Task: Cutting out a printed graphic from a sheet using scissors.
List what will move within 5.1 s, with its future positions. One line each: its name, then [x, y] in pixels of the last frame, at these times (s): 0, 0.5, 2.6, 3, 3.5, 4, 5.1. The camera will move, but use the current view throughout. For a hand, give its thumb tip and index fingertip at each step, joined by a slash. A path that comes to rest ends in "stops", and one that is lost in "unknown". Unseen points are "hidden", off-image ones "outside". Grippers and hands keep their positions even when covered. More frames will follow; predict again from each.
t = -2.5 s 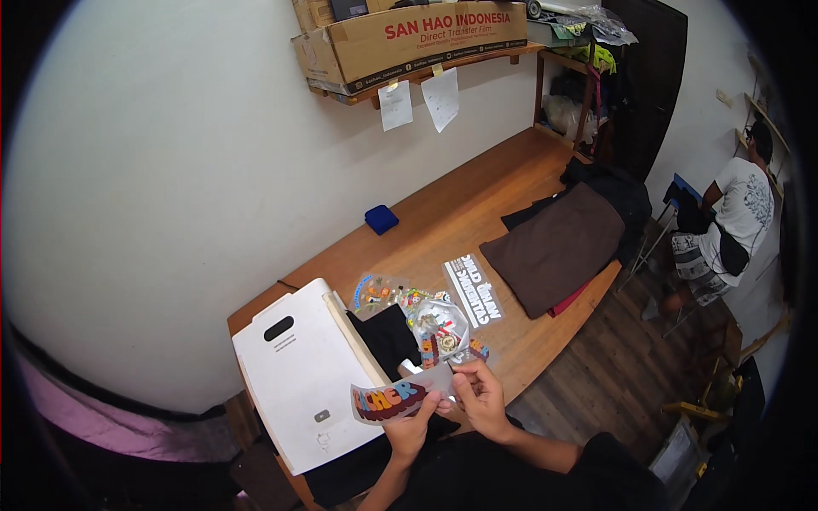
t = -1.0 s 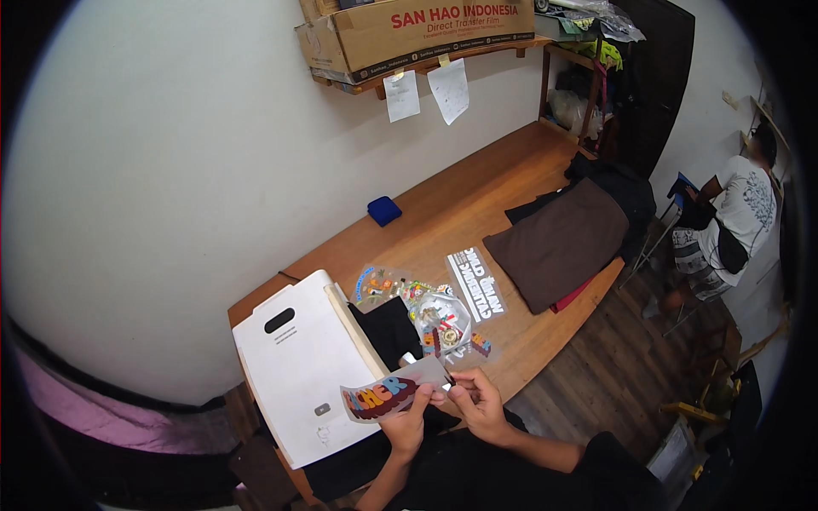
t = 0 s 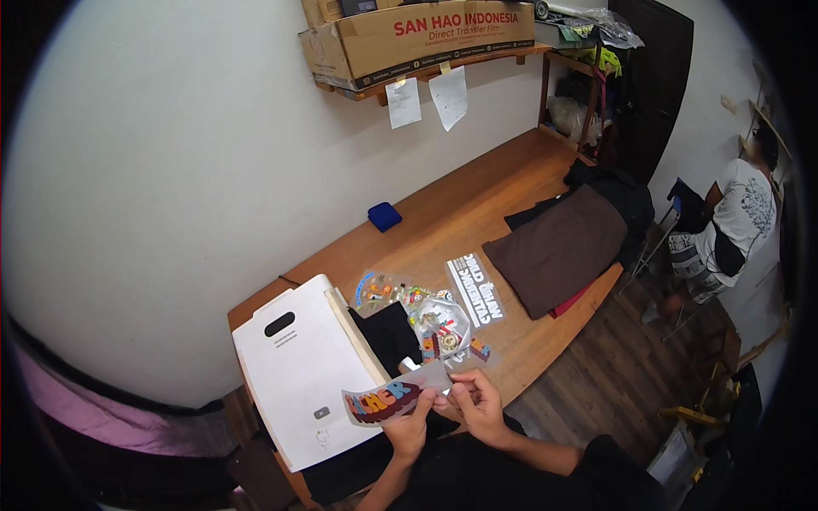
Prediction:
small scissors: [451, 379] [453, 379] hidden [458, 378] [459, 375] [467, 360] [448, 377]

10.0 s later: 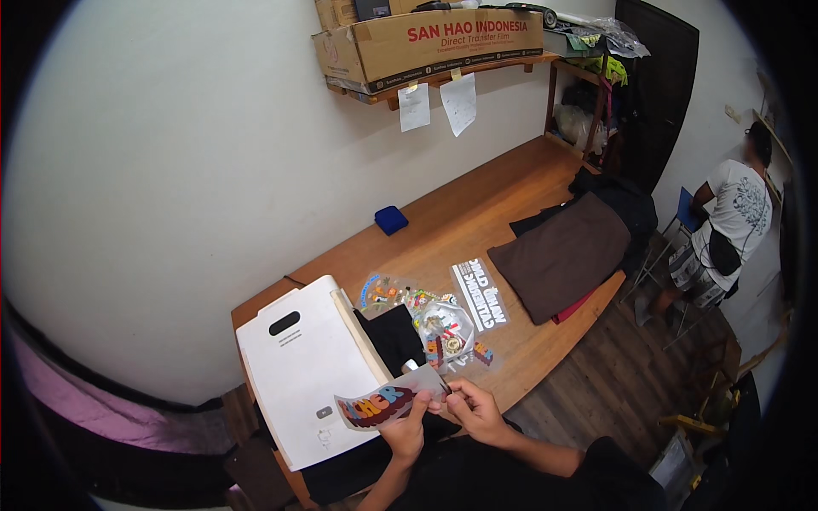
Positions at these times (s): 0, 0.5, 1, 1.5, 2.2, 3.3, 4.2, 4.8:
small scissors: [447, 388] [446, 389] [449, 387] [449, 387] [453, 383] [458, 376] [457, 374] [455, 360]
left hand: [417, 394]/[407, 385] [417, 394]/[407, 385] [421, 393]/[415, 388] [424, 397]/[412, 385] [429, 398]/[416, 387] [434, 398]/[423, 387] [426, 396]/[415, 384] [418, 395]/[407, 384]
right hand: [443, 400]/[439, 393] [444, 397]/[439, 391] [445, 396]/[440, 392] [446, 395]/[441, 392] [449, 392]/[443, 391] [457, 379]/[448, 380] [461, 376]/[450, 359] [462, 350]/[447, 345]

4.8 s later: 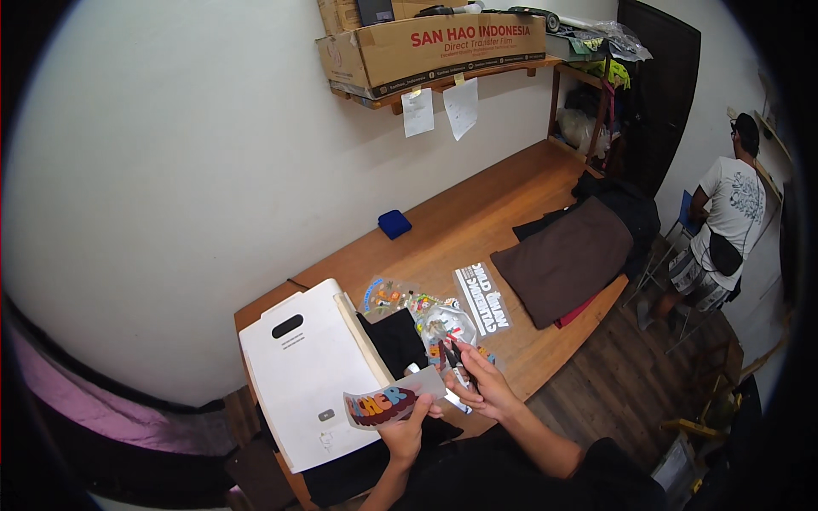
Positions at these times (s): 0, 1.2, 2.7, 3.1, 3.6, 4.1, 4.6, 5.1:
small scissors: [458, 364] [459, 370] [456, 380] stops
left hand: [420, 398]/[409, 387] [422, 397]/[411, 386] [433, 401]/[423, 391] [435, 400]/[426, 389] [428, 398]/[416, 388] [429, 399]/[418, 388] [435, 400]/[423, 390] [438, 402]/[426, 390]
right hand: [465, 354]/[450, 349] [461, 364]/[443, 362] [456, 383]/[450, 370] [457, 380]/[452, 370] [460, 387]/[454, 372] [453, 399]/[447, 383] [456, 387]/[451, 372] [458, 383]/[453, 369]

